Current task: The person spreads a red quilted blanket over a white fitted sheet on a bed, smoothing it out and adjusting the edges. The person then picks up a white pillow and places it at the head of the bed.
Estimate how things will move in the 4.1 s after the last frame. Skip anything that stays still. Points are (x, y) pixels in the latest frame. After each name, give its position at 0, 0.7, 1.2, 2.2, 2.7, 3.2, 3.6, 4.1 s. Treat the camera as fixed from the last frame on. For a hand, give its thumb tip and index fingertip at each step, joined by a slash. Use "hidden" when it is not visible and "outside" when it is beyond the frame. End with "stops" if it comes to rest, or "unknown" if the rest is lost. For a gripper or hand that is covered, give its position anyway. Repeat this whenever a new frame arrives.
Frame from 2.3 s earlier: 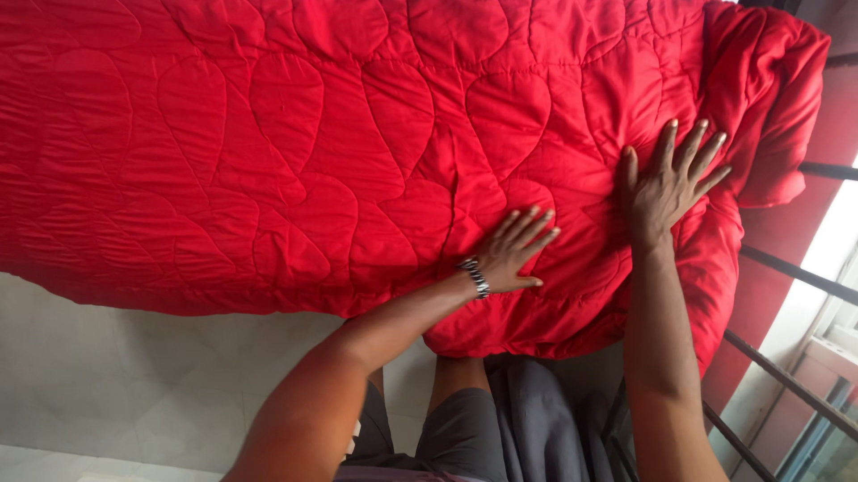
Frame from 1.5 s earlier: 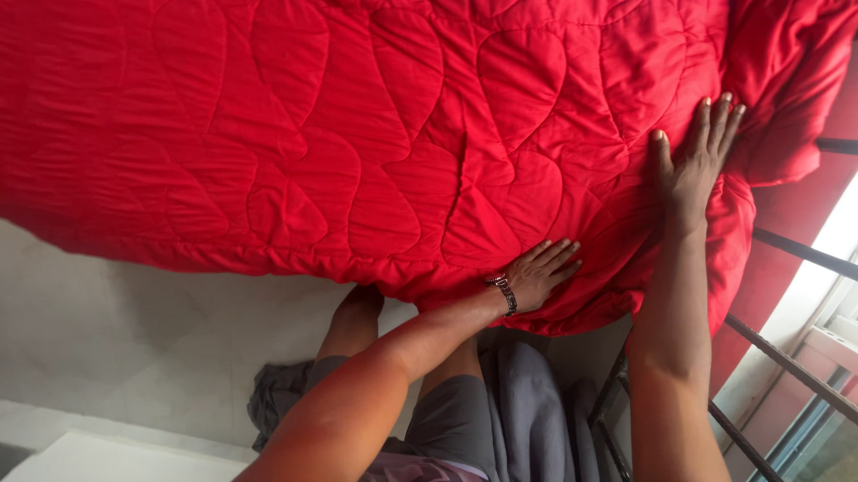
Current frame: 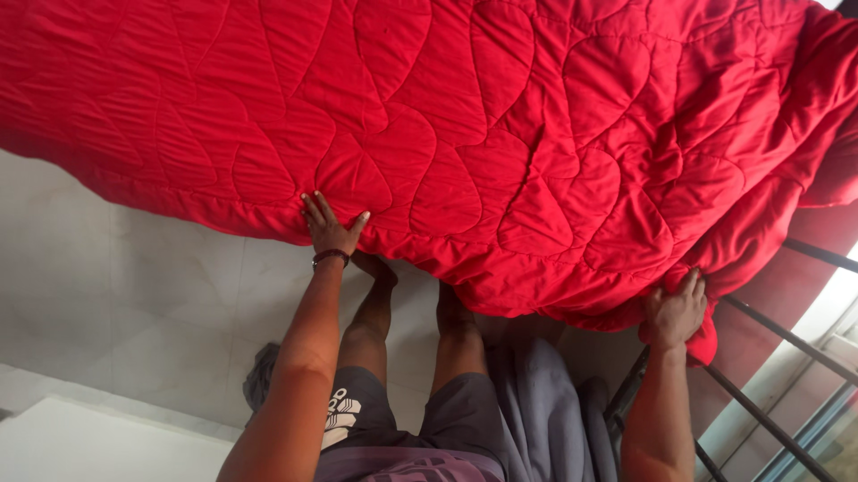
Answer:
red quilted blanket: (375, 114) (375, 121) (371, 104) (445, 56) stops
left hand: (370, 215)/(312, 191) (367, 229)/(317, 192) (337, 233)/(323, 209) (255, 274)/(252, 258) (219, 261)/(216, 244) (178, 223)/(179, 208) (136, 218)/(139, 203) (94, 226)/(99, 209)
right hand: (659, 286)/(698, 264) (649, 229)/(695, 214) (522, 216)/(553, 189) (304, 217)/(294, 182) (323, 138)/(364, 111) (260, 126)/(287, 95) (214, 132)/(244, 92) (134, 158)/(115, 117)

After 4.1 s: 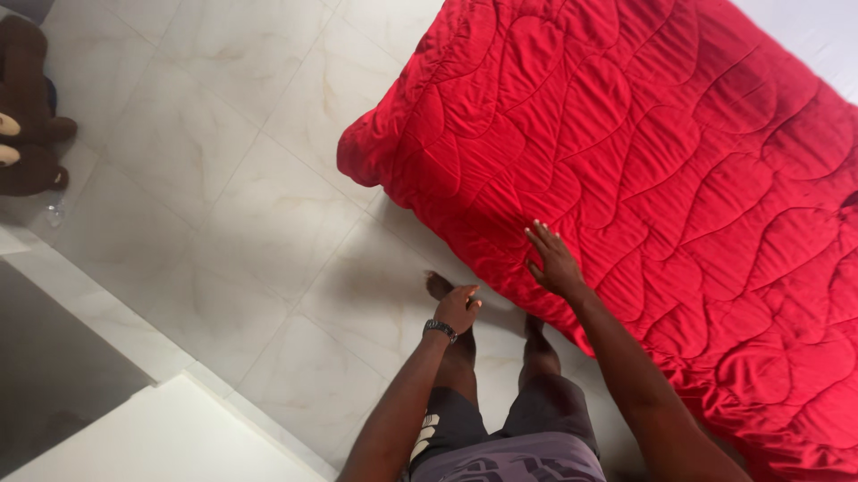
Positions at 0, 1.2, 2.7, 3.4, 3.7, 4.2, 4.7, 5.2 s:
red quilted blanket: (657, 201) (657, 201) (567, 128) (606, 166) (601, 174) (576, 174) (551, 147) (544, 141)
left hand: (478, 304)/(476, 286) (407, 213)/(412, 199) (370, 81)/(385, 73) (436, 9)/(450, 4) outside outside outside outside
right hand: (532, 260)/(538, 225) (451, 180)/(486, 153) (448, 148)/(498, 131) (437, 148)/(482, 130) (433, 143)/(478, 129) (422, 149)/(414, 205) (420, 165)/(401, 165) (395, 160)/(380, 157)

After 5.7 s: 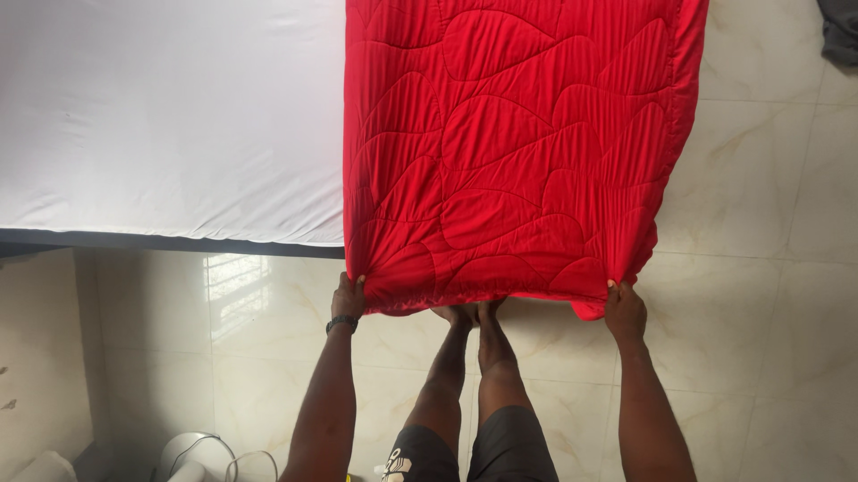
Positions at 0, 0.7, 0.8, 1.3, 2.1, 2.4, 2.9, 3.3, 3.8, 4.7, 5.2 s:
red quilted blanket: (516, 134) (516, 137) (514, 137) (510, 103) (512, 171) (512, 166) (512, 142) (512, 140) (509, 133) (508, 152) (509, 161)
left hand: (362, 275)/(353, 276) (363, 216)/(359, 226) (361, 219)/(357, 230) (352, 220)/(349, 236) (365, 283)/(351, 289) (355, 277)/(352, 281) (351, 278)/(348, 286) (347, 228)/(326, 227) (336, 222)/(331, 235) (378, 301)/(369, 302) (363, 308)/(347, 311)
right hand: (608, 277)/(613, 293) (612, 224)/(618, 232) (615, 228)/(618, 237) (626, 232)/(625, 245) (616, 279)/(636, 280) (623, 279)/(624, 284) (620, 286)/(625, 293) (625, 238)/(654, 240) (638, 242)/(643, 253) (599, 272)/(615, 280) (609, 297)/(627, 296)

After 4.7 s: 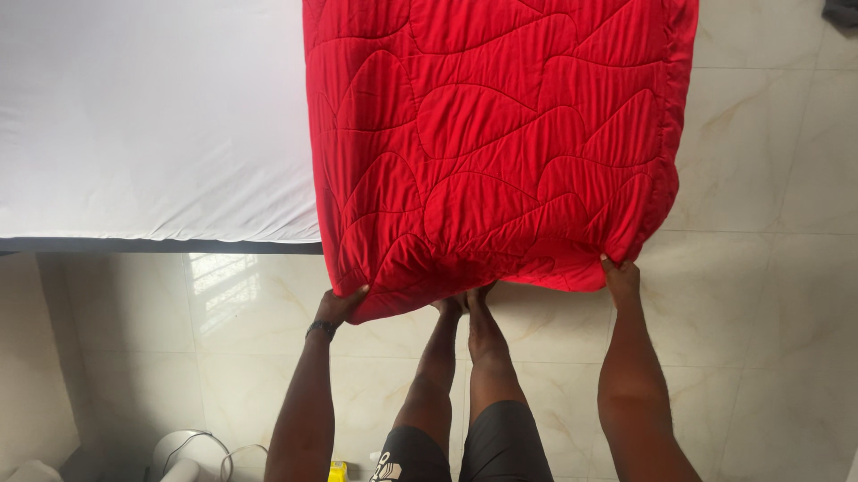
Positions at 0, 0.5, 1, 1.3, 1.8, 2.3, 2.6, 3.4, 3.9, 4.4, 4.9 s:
red quilted blanket: (499, 127) (499, 137) (500, 103) (499, 98) (501, 60) (524, 5) stops
left hand: (366, 290)/(357, 291) (351, 298)/(335, 302) (312, 203)/(303, 205) (315, 195)/(314, 209) (310, 198)/(309, 212) (346, 169)/(320, 138) (344, 202)/(318, 174) (331, 304)/(321, 290) (343, 226)/(321, 199) (353, 145)/(310, 89) (357, 138)/(306, 95)
right hand: (596, 249)/(612, 258) (608, 275)/(626, 273) (616, 190)/(651, 193) (617, 186)/(626, 198) (625, 184)/(635, 194) (526, 162)/(548, 126) (492, 162)/(510, 127) (518, 169)/(566, 143) (510, 158)/(551, 117) (306, 55)/(298, 3) outside

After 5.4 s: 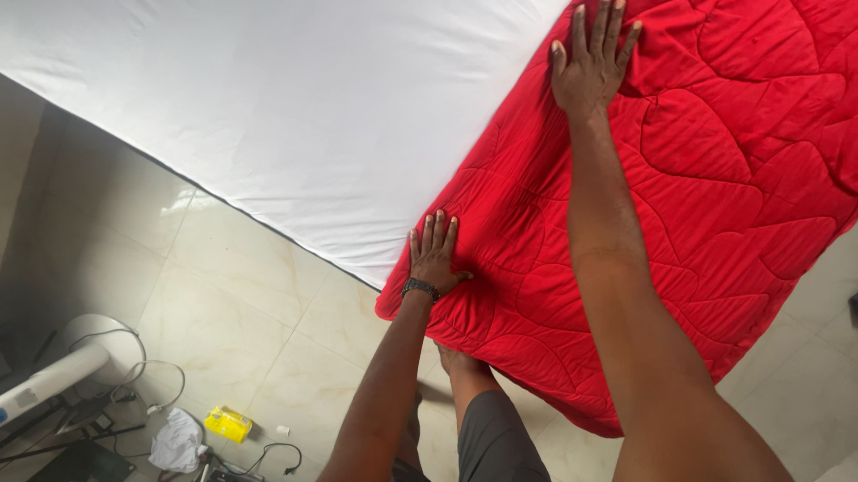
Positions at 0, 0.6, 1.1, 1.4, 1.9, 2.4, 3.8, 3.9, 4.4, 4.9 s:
left hand: (473, 279)/(452, 217) (430, 312)/(415, 268) (374, 347)/(368, 312) (321, 372)/(316, 343) (238, 382)/(234, 354) (185, 367)/(182, 338) outside outside outside outside
right hand: (554, 42)/(582, 8) (437, 248)/(451, 211) (402, 325)/(385, 308) (390, 350)/(372, 339) (337, 353)/(345, 340) (327, 338)/(343, 325) outside outside outside outside

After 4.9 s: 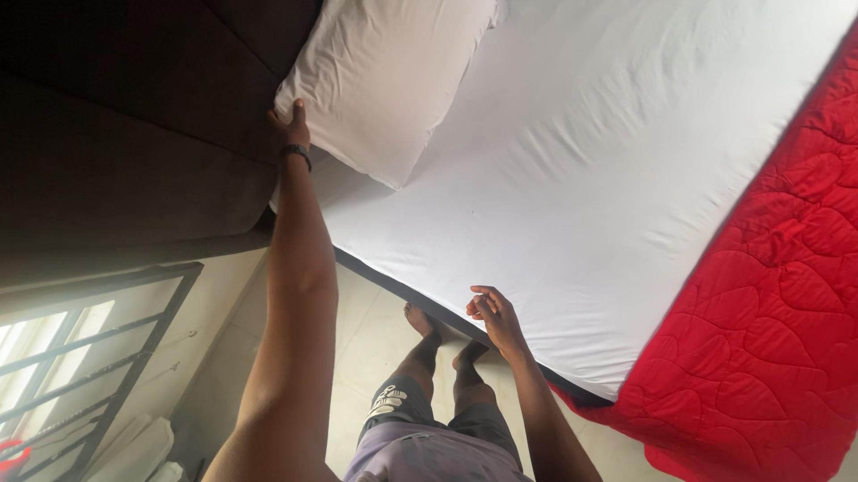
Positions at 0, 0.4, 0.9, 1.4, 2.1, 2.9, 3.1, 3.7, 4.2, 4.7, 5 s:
white pillow: (386, 74) (407, 69) (493, 93) (568, 281) (619, 378) (765, 407) (764, 395) (741, 406) (764, 430) (764, 404) (767, 432)
left hand: (303, 93)/(267, 104) (331, 84)/(305, 80) outside (660, 219)/(663, 200) (753, 461)/(789, 433) (783, 430)/(782, 396) (743, 402)/(754, 364) (746, 414)/(779, 380) (766, 410)/(794, 375) (744, 364)/(748, 348) (760, 396)/(789, 369)
right hand: (476, 298)/(469, 291) (478, 308)/(470, 300) (538, 335)/(529, 323) (596, 332)/(637, 303) (696, 388)/(732, 370) (851, 412)/(838, 379) (824, 415)/(816, 384) (826, 404)/(811, 389) (733, 450)/(716, 415) outside/(744, 457) (839, 444)/(839, 425)

